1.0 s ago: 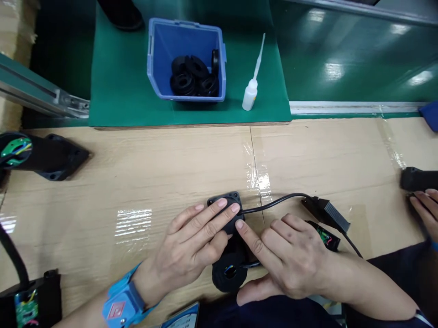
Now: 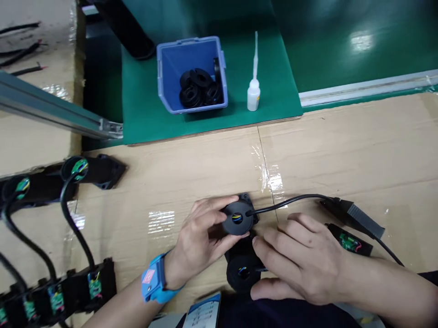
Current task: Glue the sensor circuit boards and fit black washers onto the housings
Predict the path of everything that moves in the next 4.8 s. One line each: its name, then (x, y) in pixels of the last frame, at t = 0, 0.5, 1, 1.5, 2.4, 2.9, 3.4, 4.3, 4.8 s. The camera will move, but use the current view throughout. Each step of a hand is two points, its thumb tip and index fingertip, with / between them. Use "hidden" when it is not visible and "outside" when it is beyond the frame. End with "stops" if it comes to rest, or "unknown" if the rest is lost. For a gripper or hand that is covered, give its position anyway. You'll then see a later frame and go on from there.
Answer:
black capped sensor housing with cable: (239, 217) (241, 229) (235, 213) (229, 216) (281, 179) outside outside stops
black capped sensor housing with cable: (243, 269) (235, 284) (238, 271) (239, 271) (268, 209) (395, 127) (398, 124) stops
black sensor housing with circuit board and cable: (92, 170) (92, 170) (92, 170) (92, 170) (92, 170) (92, 170) (92, 170) (127, 169) (159, 163)
black sensor housing with circuit board and cable: (31, 189) (31, 189) (31, 189) (31, 189) (31, 189) (31, 189) (31, 189) (93, 170) (120, 190)
left hand: (245, 232)/(229, 221) (240, 239)/(235, 223) (236, 240)/(221, 206) (249, 319)/(212, 253) (272, 230)/(272, 181) (398, 192)/(375, 132) outside/(133, 323) (59, 222)/(31, 175) (136, 221)/(138, 163)
right hand: (253, 293)/(254, 243) (245, 289)/(246, 241) (251, 309)/(246, 282) (248, 290)/(247, 280) (376, 266)/(417, 240) unknown

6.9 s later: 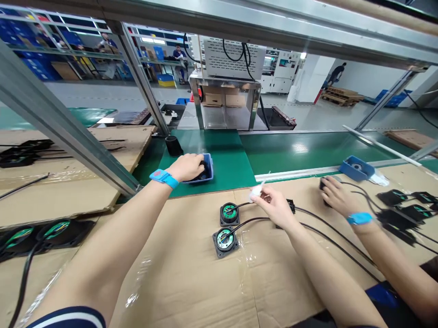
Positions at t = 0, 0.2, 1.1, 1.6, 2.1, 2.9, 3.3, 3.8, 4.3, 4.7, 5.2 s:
black sensor housing with circuit board and cable: (225, 241) (225, 241) (225, 241) (225, 241) (225, 241) (225, 241) (224, 250) (216, 264) (218, 268) stops
white glue bottle with long nozzle: (256, 191) (259, 205) (258, 212) (258, 214) (259, 215) (256, 214) (265, 211) (265, 221) (259, 236) stops
black slotted washer: hidden (200, 212) (195, 235) (193, 218) (196, 231) (202, 254) stops
black slotted washer: hidden (199, 208) (188, 229) (184, 211) (187, 219) stops
left hand: (207, 172)/(205, 164) (202, 213)/(201, 205) (196, 231)/(192, 237) (186, 217)/(189, 202) (209, 253)/(211, 225) (213, 270)/(212, 234) (230, 255)/(223, 238) (219, 265)/(220, 240) (224, 274)/(220, 248) stops
right hand: (250, 197)/(249, 194) (255, 209)/(253, 205) (253, 218)/(251, 211) unknown

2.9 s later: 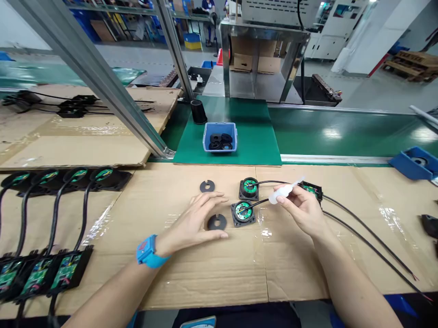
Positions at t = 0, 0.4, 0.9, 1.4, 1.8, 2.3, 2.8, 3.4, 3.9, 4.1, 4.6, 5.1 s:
black sensor housing with circuit board and cable: (243, 213) (241, 221) (234, 231) (235, 235) (235, 236) (235, 237) (234, 236) (235, 236) (236, 237) (241, 238) (246, 240) (247, 241)
white glue bottle with long nozzle: (281, 193) (294, 191) (296, 202) (288, 216) (284, 218) (285, 219) (284, 218) (283, 217) (290, 218) (287, 212) (278, 217) (279, 216)
left hand: (230, 235)/(231, 203) (247, 226)/(242, 209) (236, 233)/(240, 210) (240, 241)/(240, 218) (240, 242)/(240, 220) (239, 242)/(239, 220) (238, 243)/(238, 219) (240, 242)/(240, 218) (242, 247)/(235, 211) (245, 249)/(239, 213) (246, 253)/(243, 217) (247, 255)/(245, 217)
right hand: (276, 198)/(274, 191) (296, 184)/(285, 181) (298, 199)/(287, 201) (275, 222)/(275, 214) (270, 224)/(270, 215) (270, 226)/(270, 216) (269, 226)/(269, 216) (269, 223)/(269, 215) (278, 225)/(275, 212) (278, 215)/(275, 211) (264, 222)/(266, 218) (265, 221)/(267, 218)

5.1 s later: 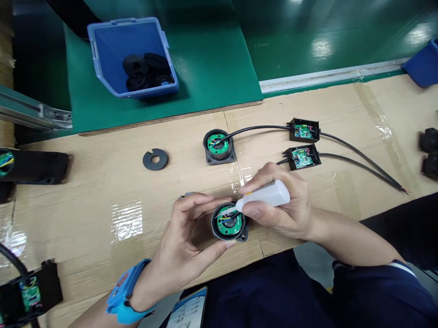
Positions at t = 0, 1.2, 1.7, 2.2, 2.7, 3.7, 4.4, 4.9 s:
black sensor housing with circuit board and cable: (218, 146) (213, 163) (211, 175) (212, 177) (222, 178) (229, 180) (226, 172) (226, 172)
white glue bottle with long nozzle: (266, 197) (297, 133) (281, 153) (278, 155) (290, 145) (271, 150) (235, 74) (209, 79)
black slotted washer: (188, 195) hidden hidden hidden hidden hidden (183, 206) (183, 212)
left hand: (229, 240)/(212, 201) (221, 170)/(212, 150) (211, 183)/(216, 158) (215, 183)/(218, 155) (231, 188)/(229, 160) (235, 190)/(233, 161) (190, 212)/(168, 199) (185, 224)/(176, 191)
right hand: (241, 215)/(246, 200) (294, 118)/(279, 133) (268, 153)/(262, 148) (261, 158)/(258, 144) (280, 142)/(272, 139) (249, 152)/(254, 149) (225, 83)/(231, 66) (217, 90)/(225, 57)

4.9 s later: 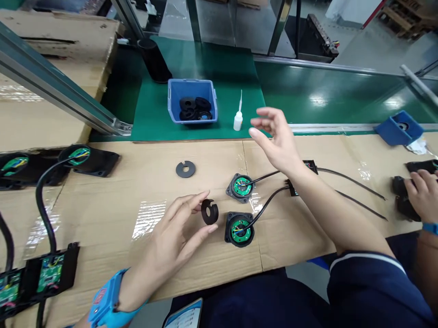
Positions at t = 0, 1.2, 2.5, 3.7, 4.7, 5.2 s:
black slotted washer: (209, 211) (244, 238) (241, 229) stops
black slotted washer: (185, 169) (185, 169) (185, 169) (188, 180) (243, 167) (234, 175)
left hand: (210, 222)/(209, 194) (242, 257)/(253, 224) (245, 257)/(251, 220) (198, 159)/(189, 163) (250, 177)/(242, 160) (241, 189)/(237, 168)
right hand: (250, 133)/(257, 116) (266, 234)/(272, 233) (245, 252)/(247, 249) (246, 252)/(248, 247) (244, 256)/(248, 245) (249, 255)/(248, 244)

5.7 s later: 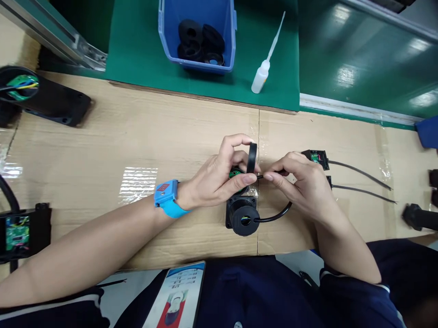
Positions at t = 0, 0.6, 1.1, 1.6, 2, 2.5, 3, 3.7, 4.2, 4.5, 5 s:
black slotted washer: (252, 159) (195, 176) (196, 173) (241, 177) (242, 178) (236, 180) (236, 181) (235, 180) (234, 179) (233, 180) (239, 179)
left hand: (262, 178)/(258, 144) (195, 196)/(189, 149) (202, 185)/(205, 162) (245, 195)/(250, 167) (247, 181)/(251, 179) (234, 201)/(252, 174) (230, 177)/(246, 161) (230, 194)/(247, 165) (234, 183)/(249, 165) (246, 169)/(244, 174) (254, 169)/(242, 175)
right hand: (263, 175)/(268, 177) (264, 172)/(268, 176) (264, 174)/(269, 176) (264, 176)/(268, 175) (261, 201)/(264, 178) (236, 232)/(242, 192) (233, 233)/(239, 193) (232, 231)/(240, 192) (232, 229)/(240, 192) (231, 231)/(239, 193) (232, 238)/(241, 192)

